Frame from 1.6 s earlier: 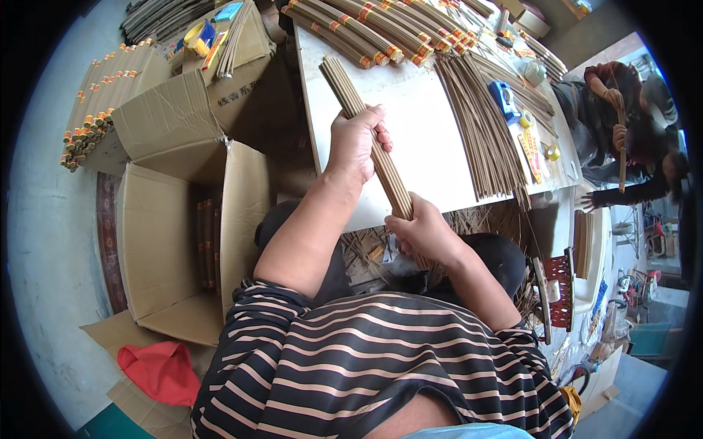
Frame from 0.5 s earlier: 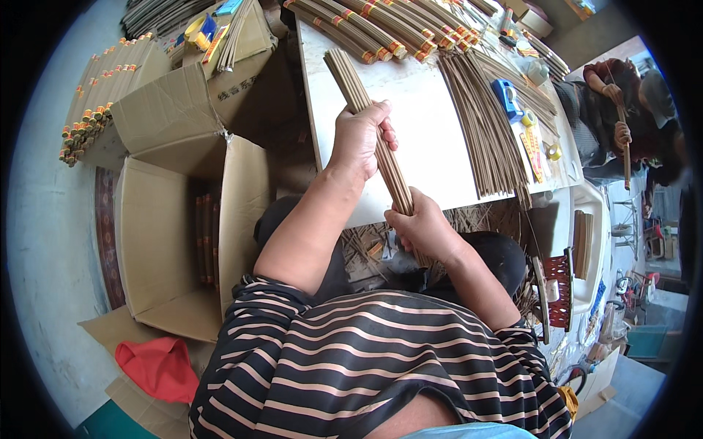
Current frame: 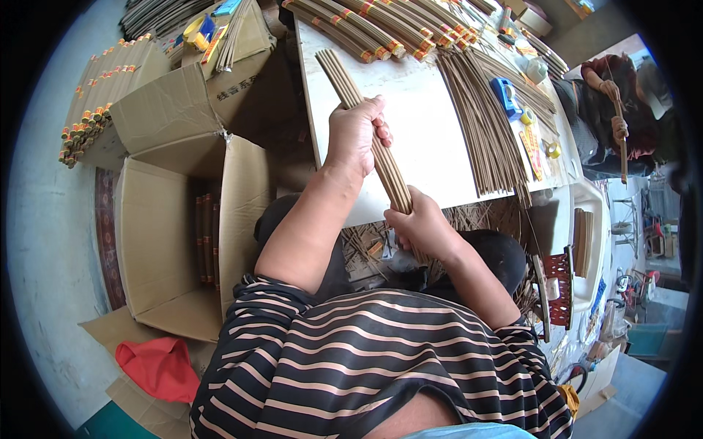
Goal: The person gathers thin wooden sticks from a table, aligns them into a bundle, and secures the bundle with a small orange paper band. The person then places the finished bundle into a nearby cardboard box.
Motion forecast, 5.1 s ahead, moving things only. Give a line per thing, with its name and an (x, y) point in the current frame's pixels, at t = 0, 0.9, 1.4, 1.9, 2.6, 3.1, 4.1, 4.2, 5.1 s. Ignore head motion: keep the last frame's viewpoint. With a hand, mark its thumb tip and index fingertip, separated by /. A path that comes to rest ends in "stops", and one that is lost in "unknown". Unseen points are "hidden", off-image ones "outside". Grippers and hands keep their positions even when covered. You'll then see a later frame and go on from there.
bundle of thin wooden sticks: (377, 148) (377, 144) (391, 135) (348, 127) (371, 129) (373, 130) (369, 126) (369, 127) (364, 131)
left hand: (383, 97)/(376, 112) (385, 98)/(378, 116) (409, 115)/(401, 135) (331, 75)/(333, 103) (367, 86)/(371, 110) (367, 87)/(375, 113) (361, 88)/(376, 106) (362, 87)/(375, 106) (373, 90)/(364, 106)
right hand: (386, 215)/(394, 209) (384, 218)/(395, 215) (389, 212)/(399, 207) (462, 180)/(464, 184) (503, 153)/(507, 156) (429, 182)/(432, 177) (409, 190)/(406, 175) (407, 189)/(407, 169) (382, 204)/(393, 201)

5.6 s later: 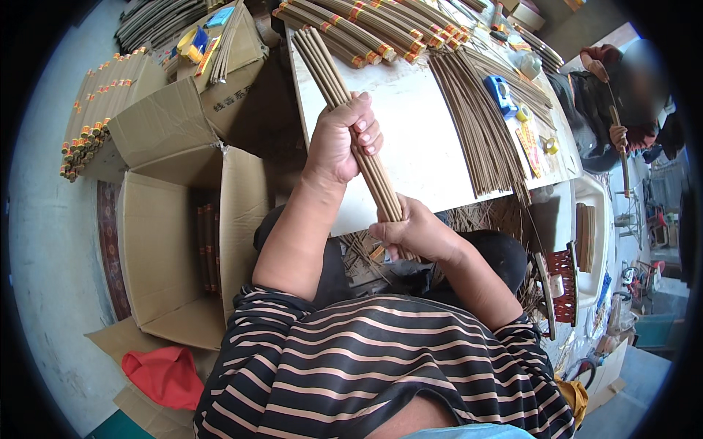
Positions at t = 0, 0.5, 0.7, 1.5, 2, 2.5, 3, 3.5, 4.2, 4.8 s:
single thin wooden stick: hidden hidden hidden hidden hidden hidden (457, 94) (369, 104) hidden hidden
left hand: (365, 93)/(355, 114) (376, 102)/(367, 116) (376, 101)/(368, 115) (371, 100)/(365, 115) (353, 92)/(348, 119) (359, 91)/(362, 118) (361, 95)/(365, 119) (354, 92)/(364, 115) (369, 96)/(363, 120) (365, 93)/(361, 116)
right hand: (371, 228)/(379, 220) (378, 223)/(387, 219) (377, 221)/(388, 214) (374, 225)/(385, 223) (398, 208)/(402, 216) (483, 159)/(488, 163) (483, 165)/(487, 171) (426, 193)/(425, 180) (389, 206)/(403, 180) (374, 218)/(388, 211)

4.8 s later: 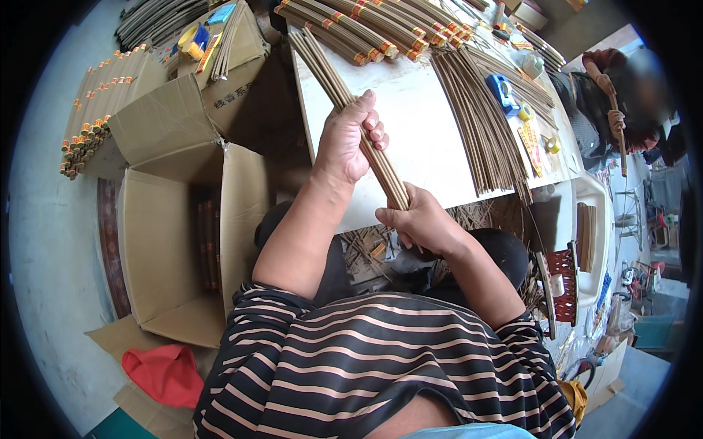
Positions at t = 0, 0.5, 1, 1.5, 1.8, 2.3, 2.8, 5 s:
bundle of thin wooden sticks: (364, 134) (425, 118) (367, 104) (362, 127) (375, 124) (356, 123) stops
left hand: (369, 90)/(365, 113) (446, 136)/(429, 140) (395, 90)/(381, 95) (355, 68)/(352, 91) (387, 96)/(384, 124) (351, 80)/(359, 103) (358, 80)/(365, 106) (349, 80)/(358, 105)
right hand: (377, 215)/(391, 209) (377, 152)/(385, 125) (370, 181)/(382, 178) (376, 206)/(390, 205) (381, 193)/(393, 192) (482, 153)/(489, 157) (487, 151)/(492, 154) (408, 187)/(410, 172)

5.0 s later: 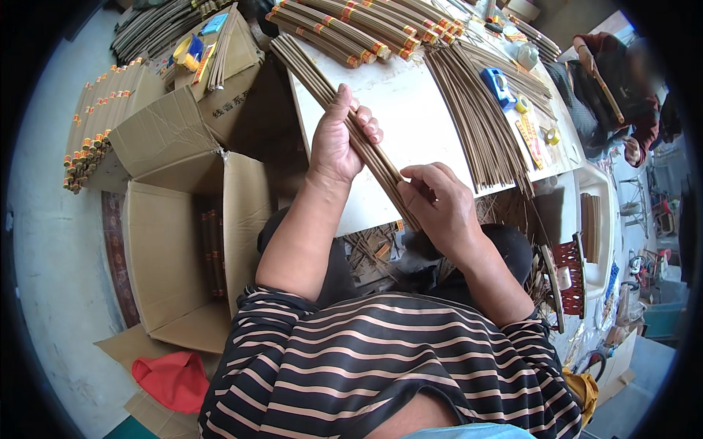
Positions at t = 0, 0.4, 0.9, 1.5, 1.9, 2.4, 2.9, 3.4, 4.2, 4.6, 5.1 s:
bundle of thin wooden sticks: (350, 128) (351, 130) (357, 130) (358, 130) (383, 112) (414, 110) (342, 121) (340, 122) (349, 108) (337, 110) (304, 107)
single thin wooden stick: hidden hidden hidden hidden hidden hidden hidden hidden hidden (357, 117) (510, 116)
left hand: (339, 84)/(350, 109) (337, 85)/(348, 108) (358, 93)/(354, 114) (357, 88)/(364, 100) (434, 114)/(411, 115) (433, 125)/(416, 119) (334, 66)/(332, 86) (330, 65)/(328, 91) (365, 88)/(370, 110) (343, 80)/(349, 101) (300, 75)/(303, 97)
right hand: (404, 188)/(406, 173) (389, 200)/(394, 190) (376, 210)/(376, 204) (379, 214)/(388, 208) (374, 180)/(381, 162) (376, 148)/(380, 126) (371, 191)/(387, 189) (376, 191)/(388, 189) (398, 166)/(402, 159) (416, 175)/(421, 172) (523, 190)/(526, 192)

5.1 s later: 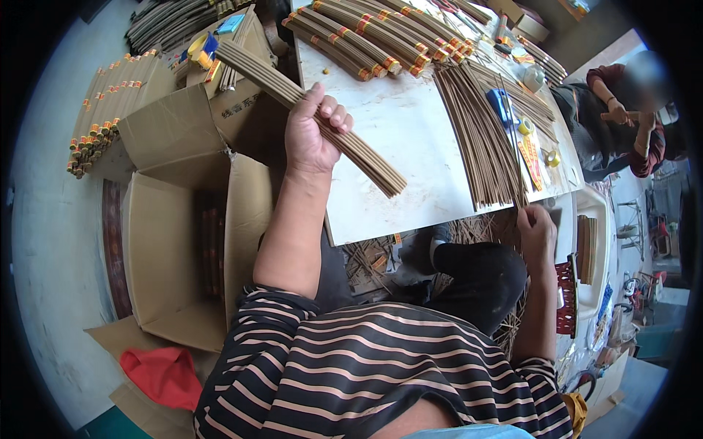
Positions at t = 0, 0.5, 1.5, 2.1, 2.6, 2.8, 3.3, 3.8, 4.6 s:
bundle of thin wooden sticks: (316, 116) (354, 120) (354, 119) (362, 123) (317, 118) (321, 117) (348, 120) (346, 143) (437, 129)
single thin wooden stick: hidden hidden hidden hidden (422, 195) (498, 207) hidden hidden hidden
left hand: (315, 84)/(316, 106) (369, 102)/(362, 124) (374, 100)/(377, 129) (378, 103)/(380, 123) (311, 80)/(317, 104) (324, 85)/(323, 108) (368, 100)/(360, 127) (326, 81)/(326, 106) (485, 135)/(463, 140)
right hand: (521, 210)/(524, 212) (410, 181)/(416, 171) (393, 183)/(400, 174) (399, 184)/(406, 184) (482, 265)/(485, 261) (505, 253)/(508, 256) (488, 162)/(499, 160) (389, 199)/(404, 198) (392, 168)/(394, 158)

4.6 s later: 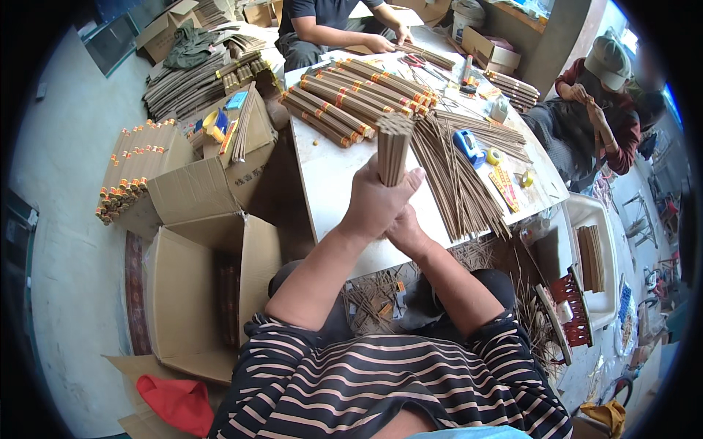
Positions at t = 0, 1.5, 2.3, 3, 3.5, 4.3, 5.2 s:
bundle of thin wooden sticks: (391, 176) (369, 161) (373, 172) (384, 182) (412, 238) (445, 246) (401, 250)
left hand: (421, 171)/(405, 179) (418, 132)/(393, 150) (403, 164)/(390, 176) (425, 207)/(407, 213) (434, 263)/(416, 265) (427, 278)/(415, 267) (407, 279)/(397, 268)
right hand: (366, 214)/(367, 206) (365, 218)/(373, 216) (363, 215)/(368, 203) (369, 258)/(379, 258) (453, 233)/(431, 203) (453, 216)/(455, 226) (517, 161)/(511, 162)

